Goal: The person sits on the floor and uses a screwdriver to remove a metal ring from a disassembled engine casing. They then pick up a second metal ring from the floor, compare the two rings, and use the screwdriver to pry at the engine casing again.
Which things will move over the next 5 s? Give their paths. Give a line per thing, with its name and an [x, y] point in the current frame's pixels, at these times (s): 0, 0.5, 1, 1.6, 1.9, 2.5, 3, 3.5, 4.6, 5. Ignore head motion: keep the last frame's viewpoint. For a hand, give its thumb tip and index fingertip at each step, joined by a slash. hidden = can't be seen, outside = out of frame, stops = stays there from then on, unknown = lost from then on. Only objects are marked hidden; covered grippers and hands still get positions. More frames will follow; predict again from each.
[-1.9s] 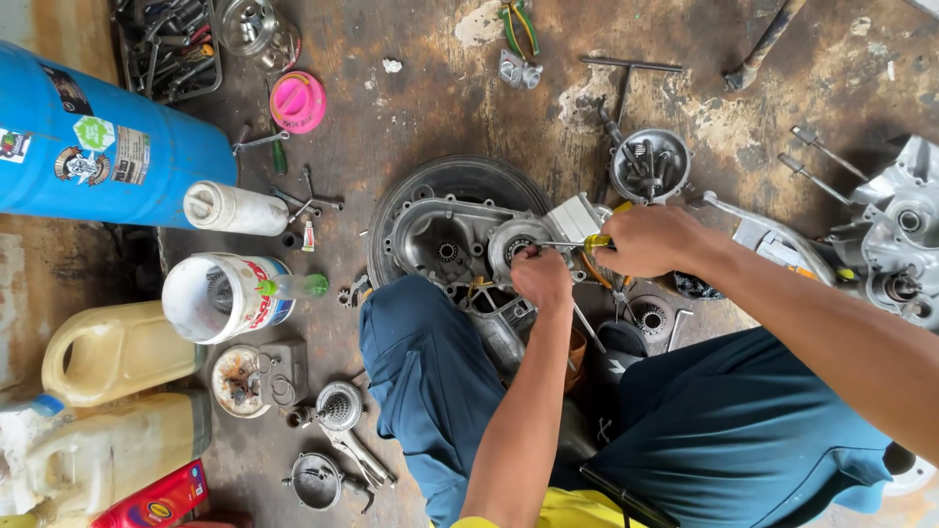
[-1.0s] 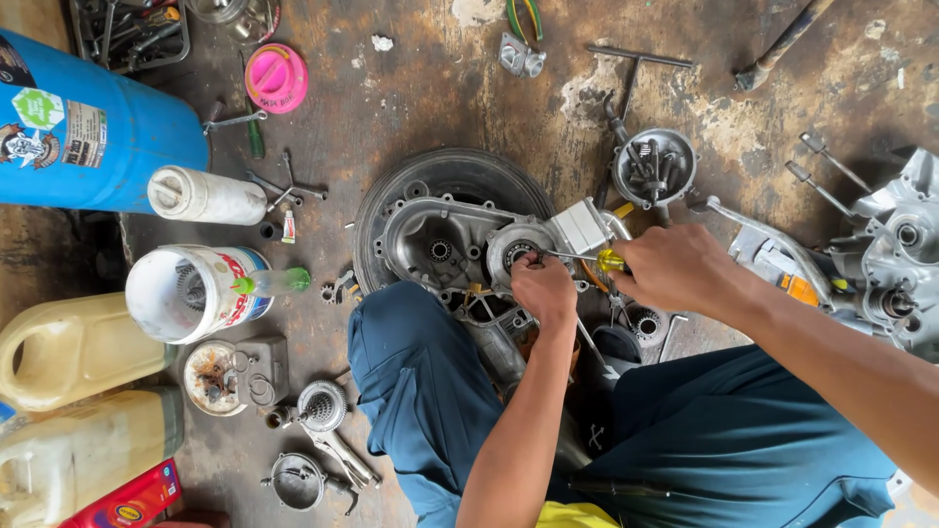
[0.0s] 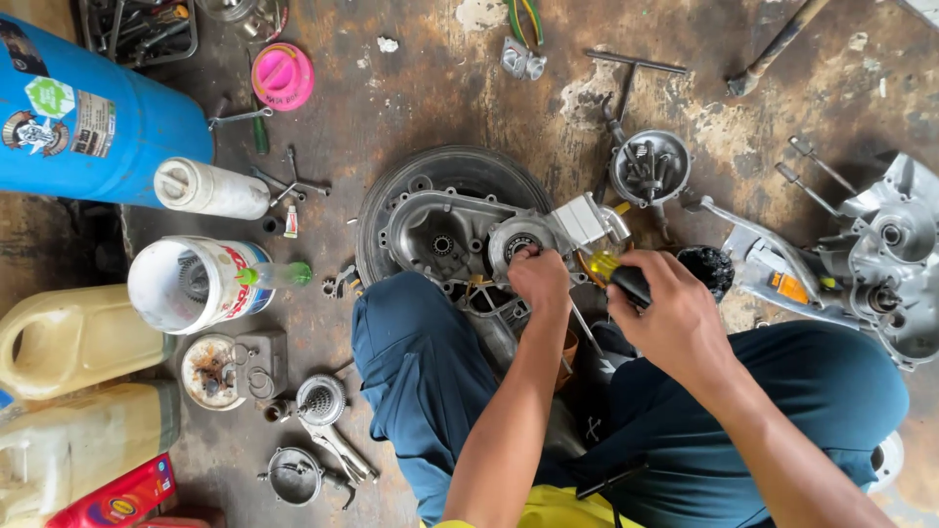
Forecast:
yellow and black screwdriver: [602, 265] [605, 342] [581, 330] [589, 328] [580, 327] [570, 325] [562, 321] [564, 320] [570, 309] [570, 305]
left hand: [544, 252]/[536, 251] [537, 250]/[547, 252] [531, 245]/[548, 254] [532, 243]/[546, 255] [535, 242]/[547, 255] [545, 237]/[553, 250] [557, 247]/[562, 259] [547, 236]/[550, 234] [551, 241]/[549, 242] [543, 243]/[555, 233]
right hand: [613, 285]/[620, 254] [605, 375]/[626, 349] [583, 356]/[596, 339] [593, 356]/[602, 336] [578, 353]/[594, 335] [572, 349]/[588, 325] [560, 343]/[575, 323] [562, 341]/[578, 325] [569, 328]/[585, 310] [571, 323]/[584, 305]

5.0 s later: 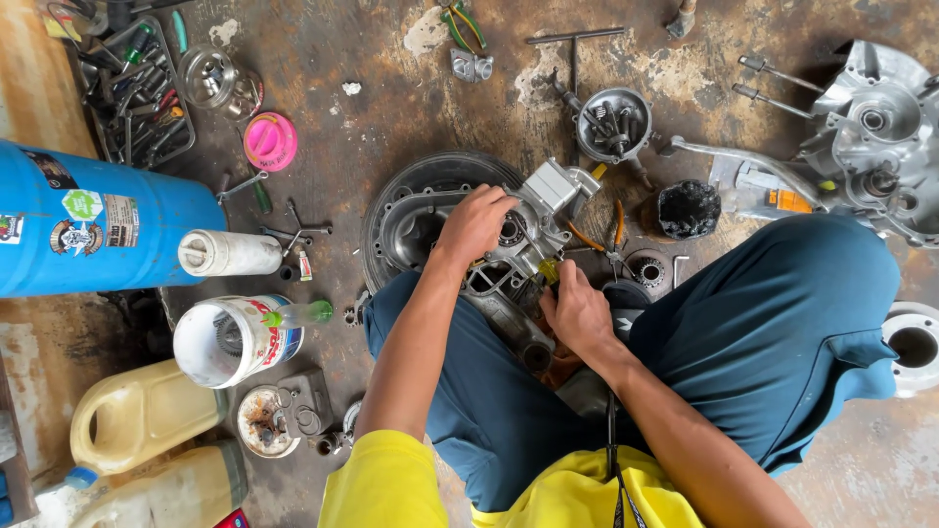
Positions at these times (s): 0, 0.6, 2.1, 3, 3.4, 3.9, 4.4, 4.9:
yellow and black screwdriver: [547, 270] [549, 266] [553, 250] [557, 246] [556, 245] [555, 244] [556, 255] [566, 260]
left hand: [506, 217]/[515, 206] [511, 214]/[517, 220] [517, 203]/[520, 203] [524, 208]/[515, 205] [527, 207]/[515, 203] [525, 204]/[513, 206] stops
right hand: [551, 287]/[560, 268] [553, 285]/[561, 265] [555, 270]/[566, 253] [567, 266]/[565, 245] [566, 265]/[563, 242] [566, 265]/[561, 241] [560, 273]/[566, 249] [566, 274]/[580, 259]

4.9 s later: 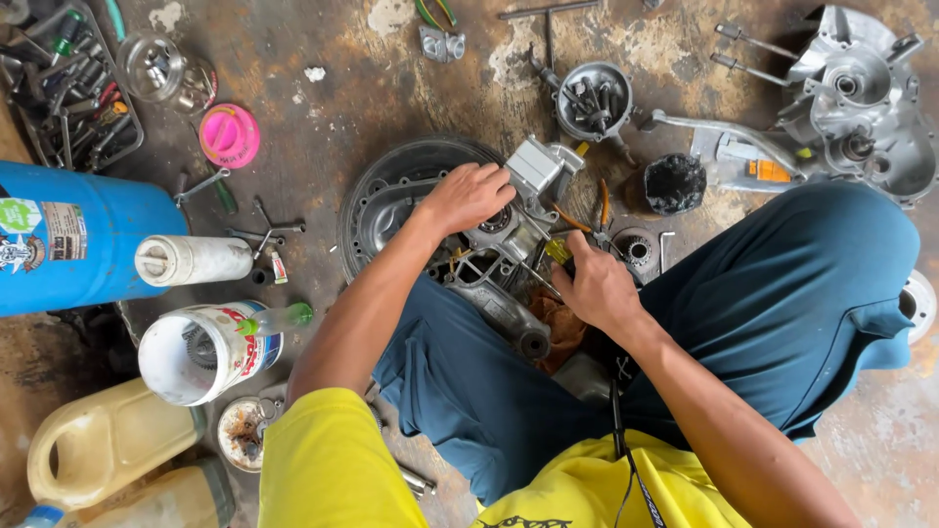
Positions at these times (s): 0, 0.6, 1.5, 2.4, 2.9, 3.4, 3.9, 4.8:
yellow and black screwdriver: [556, 251] [560, 252] [552, 246] [554, 239] [556, 242] [558, 243] [559, 243] [556, 228]
left hand: [507, 190]/[496, 194] [504, 190]/[497, 193] [506, 188]/[497, 192] [500, 208]/[503, 201] [506, 206]/[502, 201] [507, 205]/[502, 201] [507, 191]/[500, 202] [520, 201]/[520, 194]
right hand: [557, 266]/[570, 249] [560, 274]/[576, 251] [554, 256]/[565, 239] [559, 250]/[568, 231] [558, 257]/[567, 234] [561, 263]/[571, 238] [561, 261]/[573, 238] [560, 245]/[571, 221]

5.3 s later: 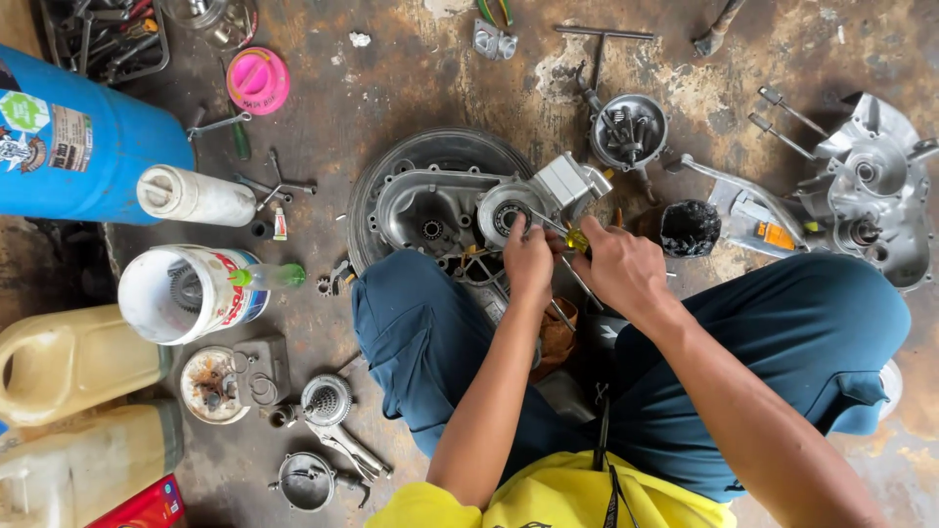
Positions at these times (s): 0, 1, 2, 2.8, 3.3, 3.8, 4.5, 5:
yellow and black screwdriver: [575, 239] [587, 251] [580, 185] [559, 167] [559, 152] [554, 151] [539, 148] [522, 161]
left hand: [532, 228]/[519, 219] [529, 215]/[533, 220] stops
right hand: [577, 251]/[589, 225] [601, 274]/[608, 252] [595, 187]/[596, 174] [585, 159]/[584, 153] [573, 164]/[588, 133] [568, 160]/[583, 131] [557, 129]/[566, 123] [519, 128]/[551, 131]

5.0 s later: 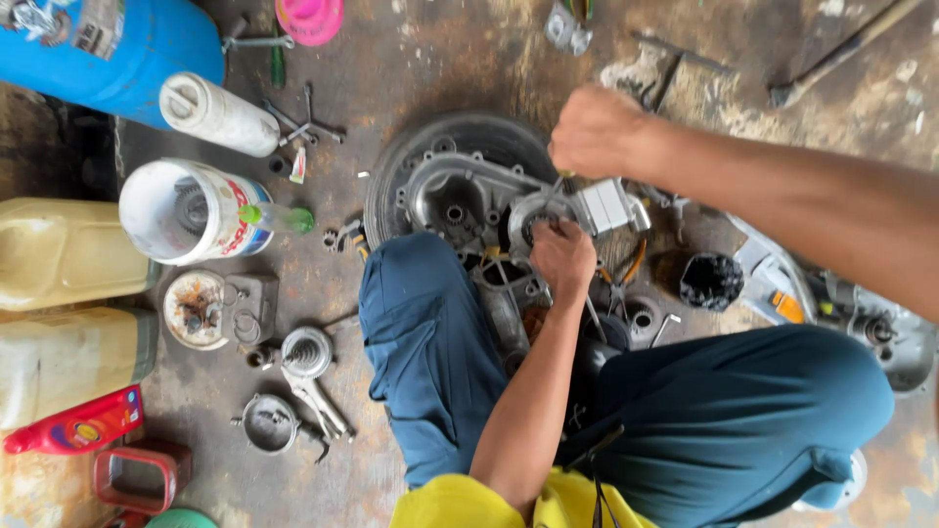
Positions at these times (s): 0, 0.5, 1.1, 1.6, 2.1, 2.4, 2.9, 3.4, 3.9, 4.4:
yellow and black screwdriver: [565, 175] [568, 156] [576, 152] [574, 153] [572, 160] [578, 160] [584, 149] [572, 153] [566, 157] hidden
right hand: [570, 139]/[604, 152] [586, 125]/[589, 124] [600, 131]/[622, 135] [588, 109]/[613, 132] [606, 128]/[598, 129] [601, 131]/[596, 131] [611, 162]/[601, 145] [593, 161]/[600, 134] [595, 127]/[591, 130] [557, 169]/[561, 169]

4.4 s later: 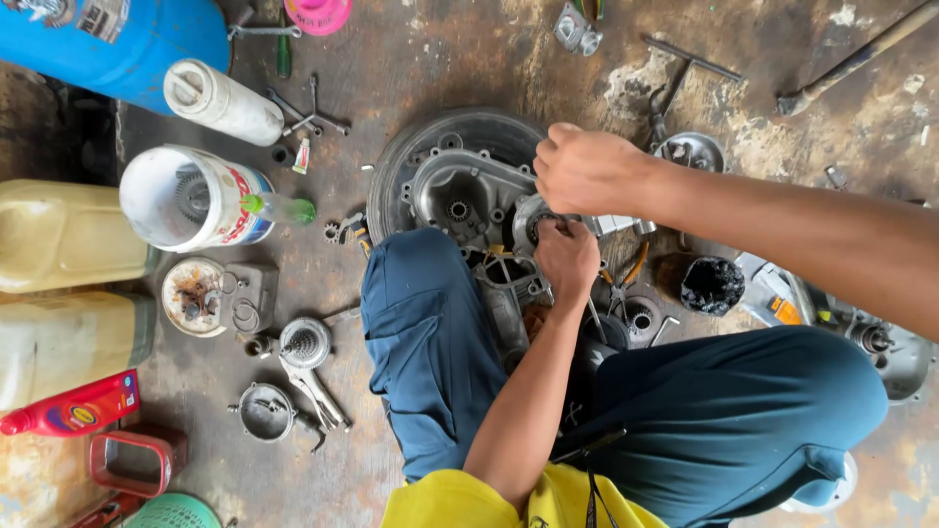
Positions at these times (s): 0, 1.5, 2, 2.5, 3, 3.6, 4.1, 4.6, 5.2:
yellow and black screwdriver: hidden [606, 183] [548, 217] [533, 213] [531, 206] [550, 196] [567, 201] [627, 231] [628, 311]
thin metal retaining ring: hidden hidden hidden hidden hidden hidden hidden [557, 236] [561, 296]
left hand: [571, 223]/[568, 229] [573, 225]/[570, 229] [584, 224]/[571, 230] [588, 227]/[570, 227] [591, 246]/[569, 238] [498, 214]/[497, 205] [541, 226]/[527, 209] [527, 235]/[538, 233] [525, 298]/[534, 295]
right hand: [564, 176]/[569, 175] [603, 196]/[616, 184] [557, 233]/[559, 215] [547, 211]/[557, 219] [551, 206]/[556, 209] [569, 198]/[568, 190] [566, 212]/[570, 194] [588, 245]/[589, 223] [579, 305]/[589, 299]

